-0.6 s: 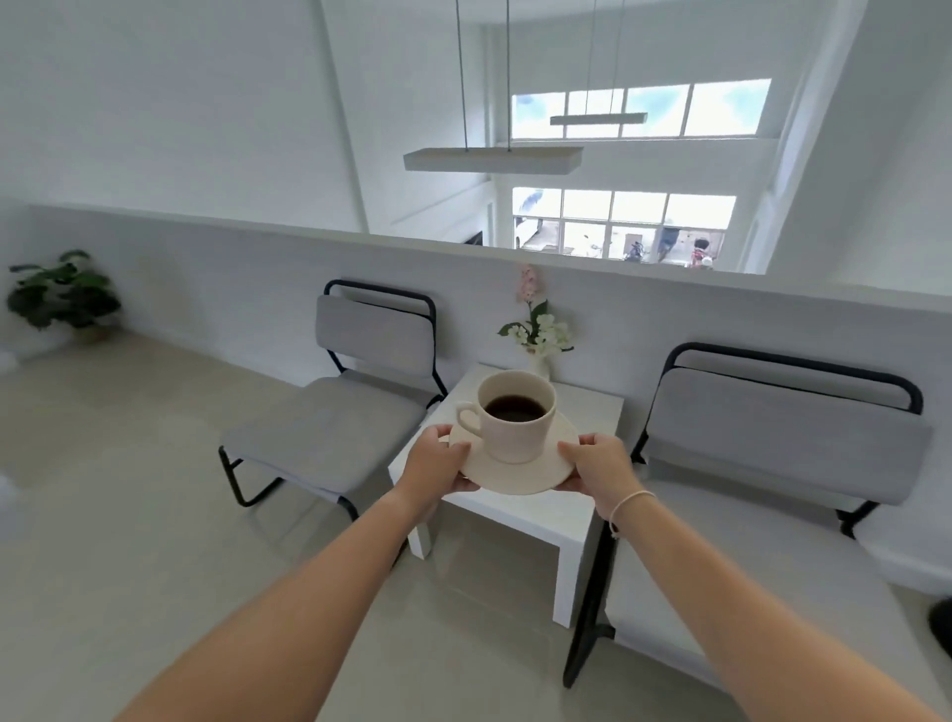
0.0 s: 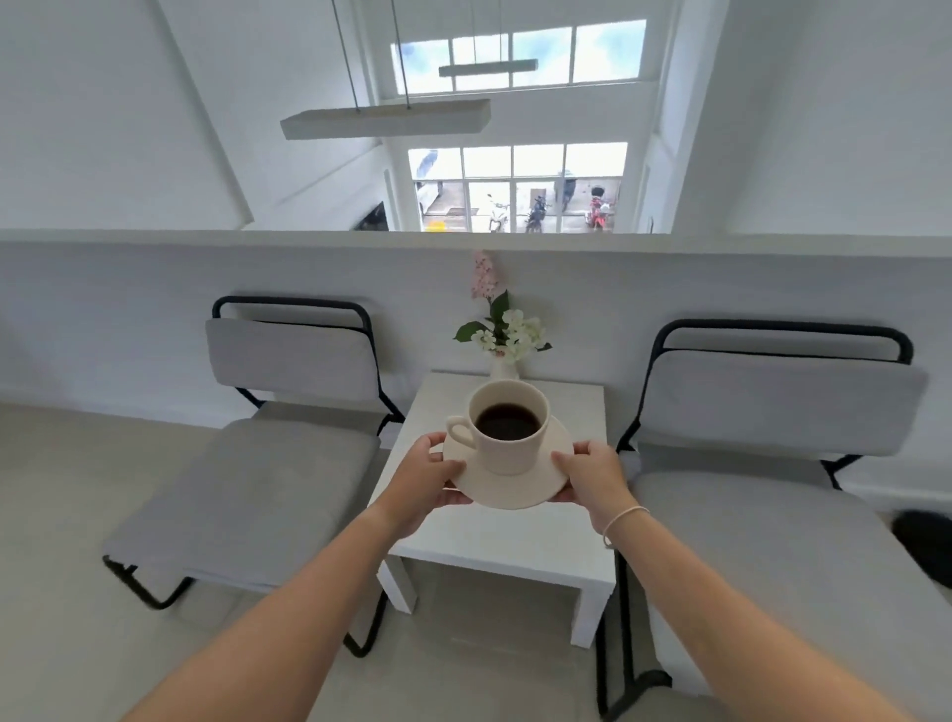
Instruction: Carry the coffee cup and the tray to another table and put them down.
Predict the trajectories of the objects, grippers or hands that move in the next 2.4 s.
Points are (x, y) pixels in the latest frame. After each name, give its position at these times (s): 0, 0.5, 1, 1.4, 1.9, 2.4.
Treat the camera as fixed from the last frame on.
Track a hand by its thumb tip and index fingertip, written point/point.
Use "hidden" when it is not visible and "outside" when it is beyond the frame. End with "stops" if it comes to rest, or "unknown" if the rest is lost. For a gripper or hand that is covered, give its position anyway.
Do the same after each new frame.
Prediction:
cream coffee cup: (507, 427) (500, 426) (495, 478) (493, 491) stops
round cream saucer tray: (507, 462) (495, 448) (491, 491) (491, 505) stops
left hand: (463, 464)/(457, 436) (458, 446)/(462, 424) (462, 492)/(464, 475) (464, 505)/(468, 490) stops
right hand: (553, 454)/(559, 452) (529, 450)/(532, 450) (519, 497)/(523, 494) (518, 508)/(521, 506) stops

